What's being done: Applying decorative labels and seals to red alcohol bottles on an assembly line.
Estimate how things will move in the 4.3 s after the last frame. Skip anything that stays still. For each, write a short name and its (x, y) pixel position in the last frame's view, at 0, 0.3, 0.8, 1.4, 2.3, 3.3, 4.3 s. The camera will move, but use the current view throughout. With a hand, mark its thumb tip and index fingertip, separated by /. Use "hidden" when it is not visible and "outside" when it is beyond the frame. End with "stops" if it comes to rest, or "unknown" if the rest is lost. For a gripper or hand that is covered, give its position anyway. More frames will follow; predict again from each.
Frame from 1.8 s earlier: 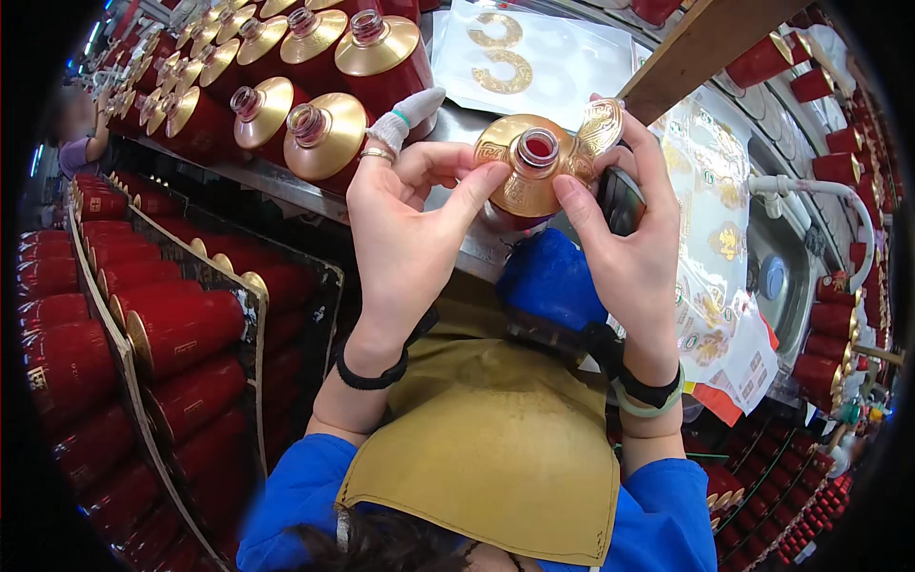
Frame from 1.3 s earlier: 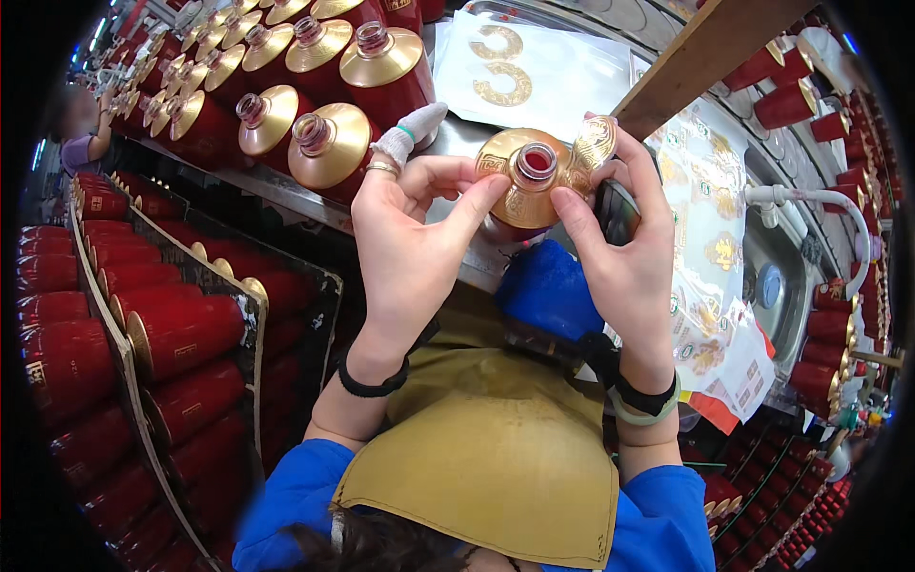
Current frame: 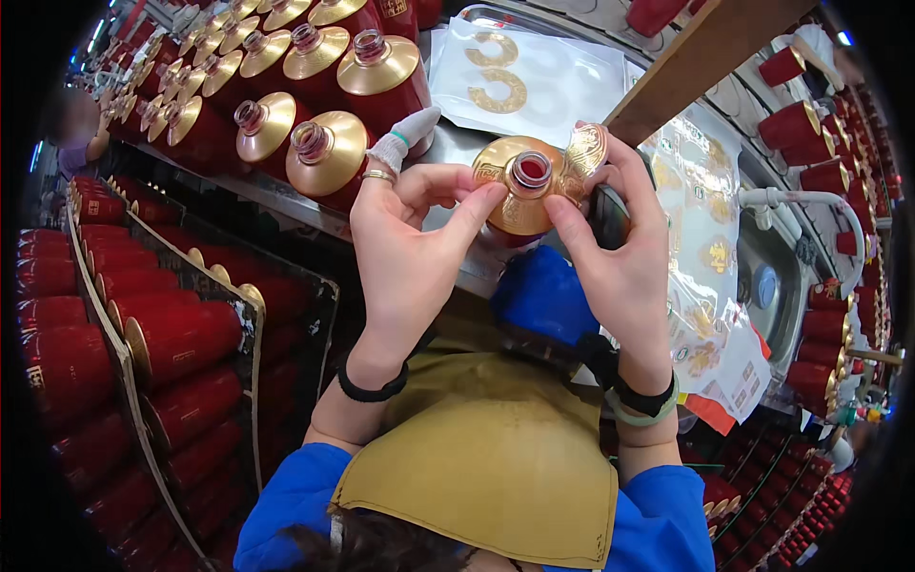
red bottle with gold shoulder: (518, 196) (520, 196) (515, 197) (523, 196) (530, 191) (537, 194) (528, 213)
curved gold decal: (565, 179) (563, 182) (559, 186) (564, 194) (565, 184) (551, 192) (544, 213)
green and black scraper: (608, 216) (602, 207) (602, 208) (609, 222) (627, 200) (632, 210) (585, 235)
left hand: (493, 189)/(435, 121) (502, 193)/(442, 121) (485, 155)/(480, 114) (544, 244)/(492, 166) (559, 238)/(522, 143) (568, 236)/(529, 150) (558, 259)/(524, 167)
right hand: (552, 203)/(586, 143) (533, 204)/(566, 137) (531, 209)/(561, 134) (540, 214)/(577, 142) (583, 184)/(593, 129) (591, 191)/(615, 135) (511, 229)/(574, 166)

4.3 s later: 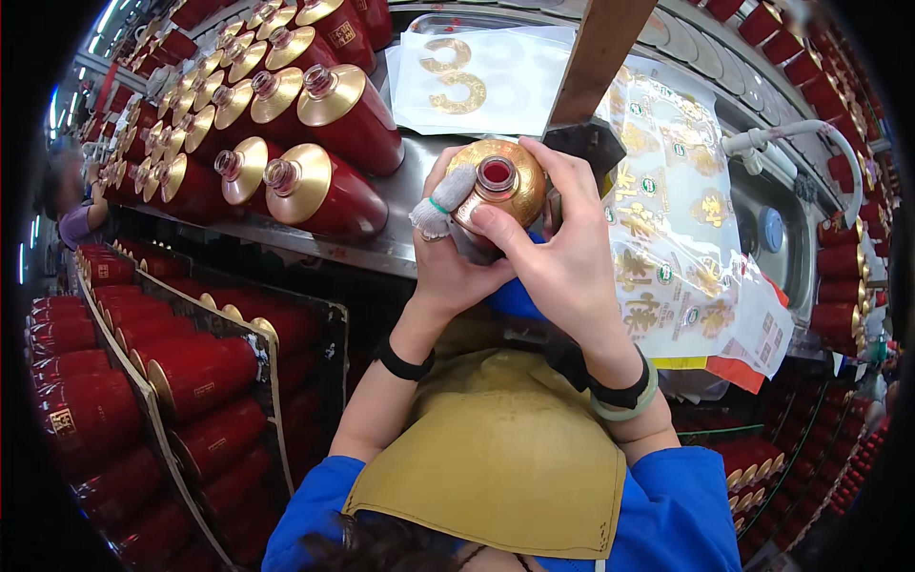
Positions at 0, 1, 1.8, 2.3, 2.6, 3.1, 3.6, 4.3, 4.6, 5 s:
red bottle with gold shoulder: (493, 202) (499, 191) (502, 192) (502, 192) (504, 190) (507, 184) (510, 182) (506, 194) stops
green and black scraper: (552, 212) (578, 201) (584, 206) (574, 206) (577, 208) (610, 217) (513, 225) (508, 224) (506, 224) (519, 215)
left hand: (536, 242)/(480, 159) (496, 200)/(479, 141) (486, 197)/(469, 138) (475, 193)/(485, 148) (497, 202)/(485, 142) (540, 214)/(471, 145) (543, 213)/(480, 147) (536, 224)/(479, 153) (542, 218)/(470, 149) (544, 220)/(483, 166)
right hand: (476, 220)/(528, 147) (517, 200)/(522, 158) (520, 209)/(528, 146) (508, 215)/(522, 140) (521, 204)/(530, 139) (657, 141)/(575, 132) (556, 264)/(522, 239) (556, 253)/(518, 241) (566, 231)/(520, 227) (564, 230)/(533, 223)

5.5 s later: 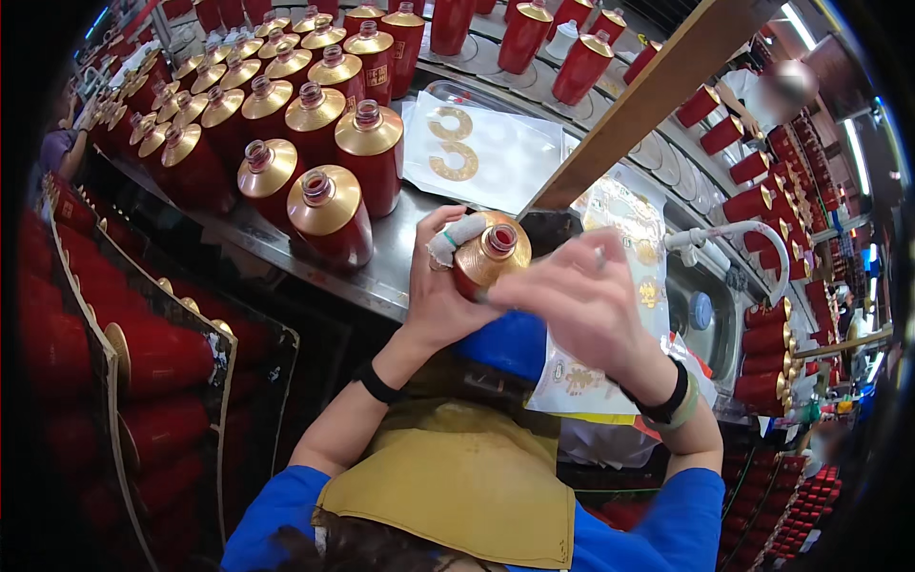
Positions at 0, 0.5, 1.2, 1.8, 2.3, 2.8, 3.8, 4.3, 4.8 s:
red bottle with gold shoulder: (489, 257) (493, 253) (478, 252) (478, 258) (472, 258) (456, 261) (455, 273) (447, 273) (474, 271)
curved gold decal: (490, 259) (496, 256) (474, 254) (474, 265) (469, 258) (457, 259) (449, 275) (439, 278) (476, 274)
left hand: (511, 288)/(477, 221) (515, 284)/(483, 214) (500, 283)/(467, 218) (501, 299)/(474, 224) (491, 297)/(458, 226) (481, 298)/(451, 232) (486, 305)/(455, 239) (476, 316)/(451, 246) (497, 308)/(472, 231)
right hand: (540, 298)/(515, 297) (527, 325)/(509, 315) (522, 299)/(504, 288) (504, 337)/(503, 329) (501, 310)/(495, 302) (489, 320)/(489, 314) (486, 328)/(486, 319) (494, 329)/(489, 322) (528, 330)/(510, 326)

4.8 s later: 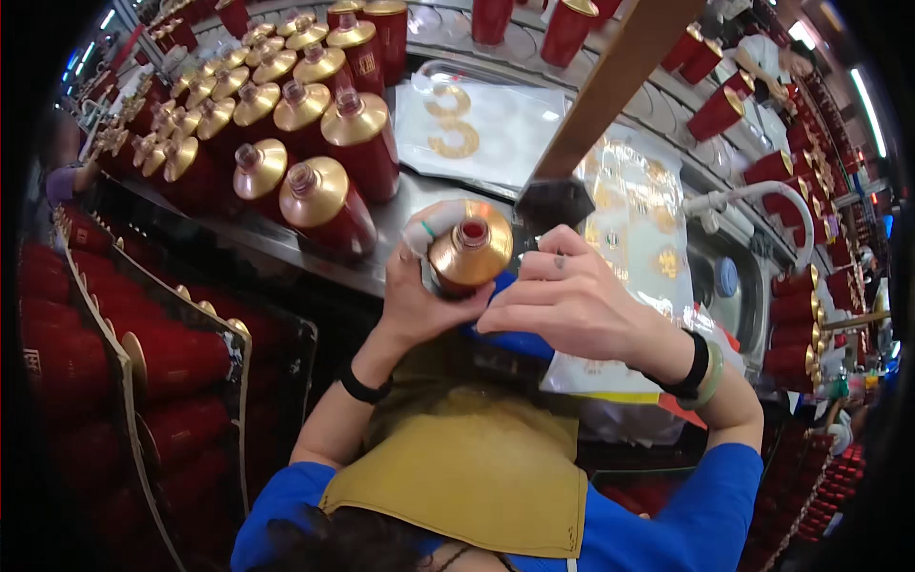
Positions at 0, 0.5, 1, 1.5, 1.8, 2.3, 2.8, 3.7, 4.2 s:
red bottle with gold shoulder: (466, 253) (438, 251) (430, 244) (465, 251) (465, 252) (475, 264) (469, 275) (457, 241) (445, 247)
curved gold decal: (469, 256) (433, 256) (419, 251) (464, 259) (465, 266) (476, 276) (469, 282) (449, 247) (438, 255)
green and black scraper: hidden hidden hidden hidden (536, 237) (421, 210) hidden hidden hidden
left hand: (494, 289)/(459, 212) (473, 284)/(433, 216) (453, 294)/(421, 209) (504, 277)/(450, 214) (503, 277)/(449, 213) (503, 295)/(463, 227) (503, 290)/(466, 226) (480, 250)/(434, 220) (475, 284)/(423, 212)
right hand: (522, 311)/(500, 308) (505, 284)/(482, 283) (487, 296)/(472, 297) (518, 332)/(503, 319) (532, 236)/(532, 206) (437, 201)/(407, 193) (429, 234)/(392, 220) (469, 318)/(452, 306) (486, 318)/(471, 316)

